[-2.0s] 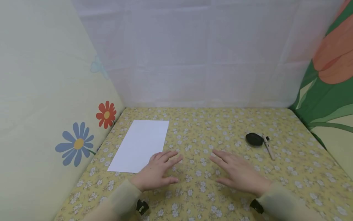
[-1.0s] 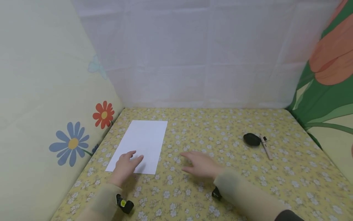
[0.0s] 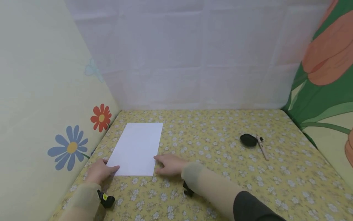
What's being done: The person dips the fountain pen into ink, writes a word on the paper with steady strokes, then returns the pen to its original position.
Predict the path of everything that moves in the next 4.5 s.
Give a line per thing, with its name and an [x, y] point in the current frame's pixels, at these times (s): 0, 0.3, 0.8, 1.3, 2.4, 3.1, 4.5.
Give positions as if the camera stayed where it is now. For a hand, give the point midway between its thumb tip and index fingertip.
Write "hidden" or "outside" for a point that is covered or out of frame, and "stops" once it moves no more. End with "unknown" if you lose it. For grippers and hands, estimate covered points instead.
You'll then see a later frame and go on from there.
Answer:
white sheet of paper: [137, 147] [137, 147] [137, 147] [140, 147] [162, 148] [172, 150] [197, 161]
left hand: [107, 165] [105, 162] [105, 160] [107, 162] [128, 158] [137, 157] [164, 144]

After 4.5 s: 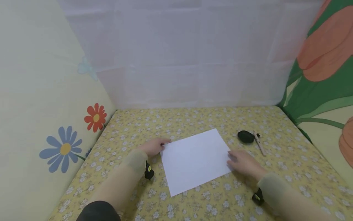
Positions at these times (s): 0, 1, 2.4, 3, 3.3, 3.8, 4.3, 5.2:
white sheet of paper: [196, 160] [202, 155] [203, 154] [204, 150] stops
left hand: [162, 143] [168, 133] [173, 174] [168, 166] [167, 165] [171, 165] [175, 165] [179, 165]
right hand: [222, 157] [226, 162] [227, 169] [222, 165] [220, 163] stops

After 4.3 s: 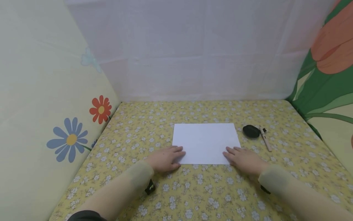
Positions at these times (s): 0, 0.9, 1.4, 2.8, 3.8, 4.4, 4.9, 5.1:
right hand: [221, 158] [221, 158] [224, 156] [261, 141] [259, 141] [257, 137] [254, 137] [254, 137]

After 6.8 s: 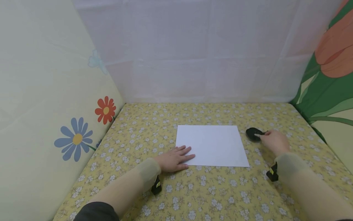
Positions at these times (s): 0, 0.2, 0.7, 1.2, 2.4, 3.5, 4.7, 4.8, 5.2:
pale pink fountain pen: [266, 137] [266, 136] [265, 133] [266, 133] [265, 132] [228, 132] [215, 138] stops
right hand: [257, 137] [257, 135] [255, 132] [253, 130] [251, 129] [213, 131] [201, 139] stops

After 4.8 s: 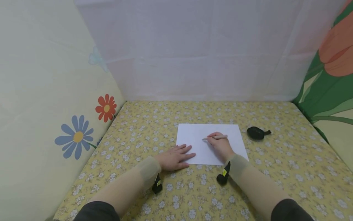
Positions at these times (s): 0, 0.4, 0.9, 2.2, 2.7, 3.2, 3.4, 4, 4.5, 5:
pale pink fountain pen: [216, 138] [215, 138] [215, 138] [224, 138] [226, 138] [227, 138] [228, 137] [222, 136] [220, 136] [219, 135]
right hand: [201, 138] [200, 139] [200, 139] [210, 139] [212, 139] [213, 139] [213, 138] [207, 136] [205, 136] [204, 135]

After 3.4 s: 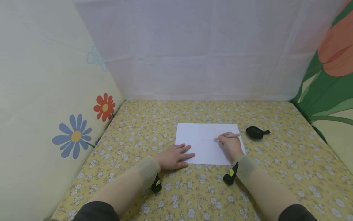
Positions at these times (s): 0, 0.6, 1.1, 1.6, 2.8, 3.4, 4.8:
pale pink fountain pen: [227, 137] [222, 136] [219, 135] [218, 135] [218, 136] [218, 137] [215, 142]
right hand: [213, 138] [207, 136] [204, 135] [204, 135] [203, 137] [204, 139] [200, 145]

